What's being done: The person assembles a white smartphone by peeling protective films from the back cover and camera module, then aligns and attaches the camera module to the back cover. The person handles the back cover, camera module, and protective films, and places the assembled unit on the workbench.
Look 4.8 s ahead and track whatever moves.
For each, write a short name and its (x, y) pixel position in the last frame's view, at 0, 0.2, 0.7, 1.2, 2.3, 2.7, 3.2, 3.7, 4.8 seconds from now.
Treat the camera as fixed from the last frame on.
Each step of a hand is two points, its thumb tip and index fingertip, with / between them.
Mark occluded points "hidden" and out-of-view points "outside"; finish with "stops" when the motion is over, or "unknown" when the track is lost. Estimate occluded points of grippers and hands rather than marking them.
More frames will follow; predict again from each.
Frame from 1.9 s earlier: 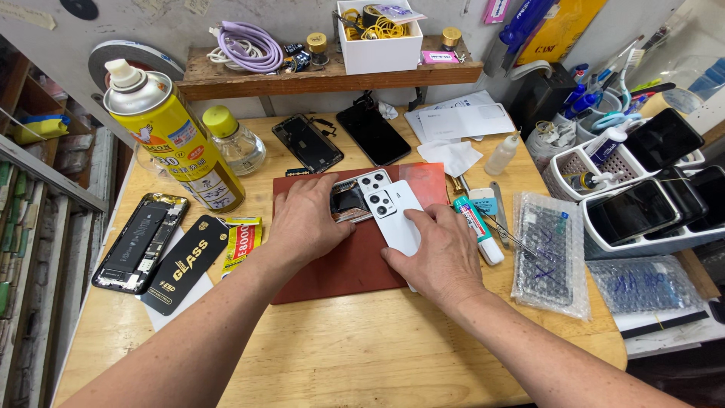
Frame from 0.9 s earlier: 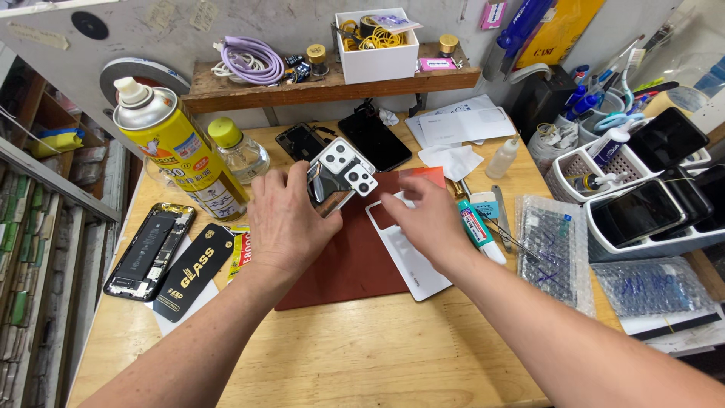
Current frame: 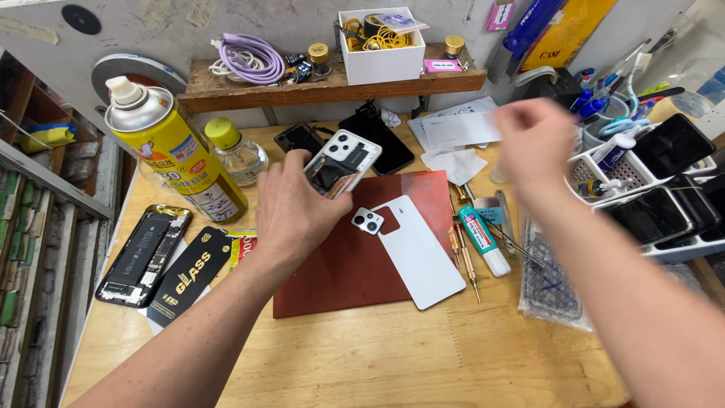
opened smartphone body: (338, 164) (378, 158) (428, 139) (477, 118) (455, 138) stops
white phone back cover: (417, 252) (417, 252) (417, 252) (417, 252) (403, 259) (407, 261) (402, 258) (414, 255) (430, 228)
square camera lens module: (367, 221) (367, 221) (367, 221) (367, 221) (367, 221) (367, 221) (367, 238) (368, 235) (359, 212)
white phone back cover: hidden hidden (487, 116) (630, 91) (278, 294) (285, 287) stops
left hand: (343, 199)/(307, 159) (381, 189)/(348, 149) (431, 165)/(402, 141) (471, 148)/(449, 114) (283, 280)/(271, 260) (361, 254)/(349, 230) (374, 255)/(361, 225) (370, 248)/(354, 226) (350, 210)/(351, 207)
right hand: (495, 113)/(500, 114) (529, 124)/(533, 129) (523, 119)/(521, 122) (706, 90)/(713, 92) (392, 282)/(416, 215) (394, 285)/(425, 210) (391, 290)/(428, 225) (403, 300)/(438, 222) (446, 234)/(445, 227)

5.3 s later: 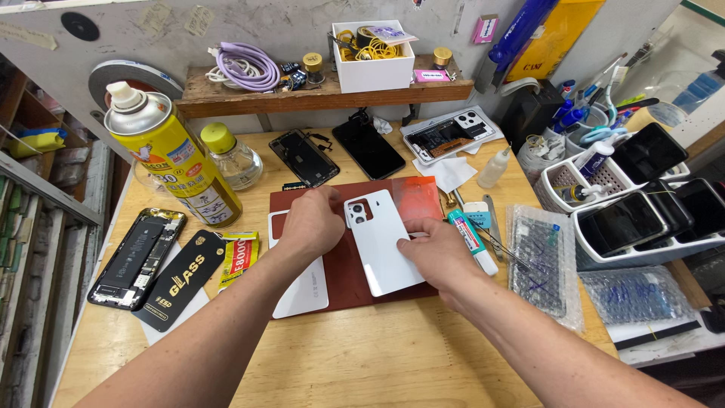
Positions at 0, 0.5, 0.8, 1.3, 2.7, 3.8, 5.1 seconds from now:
white phone back cover: (384, 241) (370, 247) (372, 250) stops
left hand: (330, 220)/(336, 196) (333, 224)/(340, 202) (336, 227)/(342, 201) (354, 232)/(348, 208) (349, 188)/(351, 183) (359, 195)/(364, 200) (369, 226)/(367, 233)
right hand: (398, 243)/(400, 233) (386, 247)/(394, 222) (391, 252)/(400, 222) (368, 255)/(383, 215) (356, 230)/(342, 231) (380, 240)/(373, 235) (380, 233)/(373, 226)

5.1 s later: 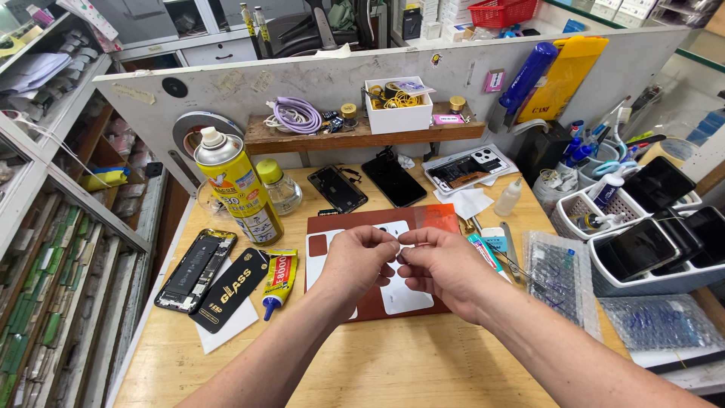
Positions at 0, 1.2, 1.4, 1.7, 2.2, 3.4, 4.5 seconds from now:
square camera lens module: (392, 230) (379, 235) (384, 238) (382, 238) (383, 238) (381, 240) hidden
left hand: (397, 244)/(395, 250) (385, 266)/(373, 249) (381, 249)/(374, 236) (384, 251)/(374, 241) (382, 250)/(372, 233) (382, 254)/(376, 237) (345, 235)/(345, 240)
right hand: (406, 250)/(399, 245) (429, 245)/(426, 233) (414, 260)/(414, 239) (412, 259)/(413, 243) (410, 257)/(418, 238) (407, 249)/(409, 245) (347, 222)/(342, 242)

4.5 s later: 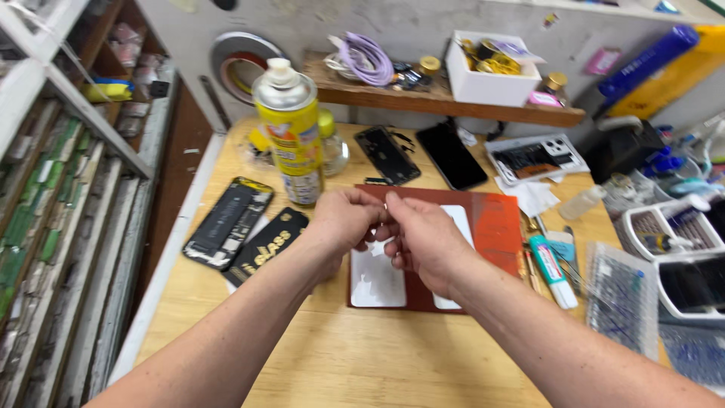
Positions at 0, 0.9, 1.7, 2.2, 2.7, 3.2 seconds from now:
left hand: (385, 210)/(383, 214) (226, 193)/(243, 198) (80, 142)/(92, 147) (51, 124)/(62, 122) (43, 136)/(48, 137) (39, 153)/(46, 159)
right hand: (394, 197)/(384, 219) (222, 209)/(217, 214) (79, 148)/(78, 154) (28, 108)/(28, 122) (6, 81)/(39, 101) (21, 86)/(41, 104)

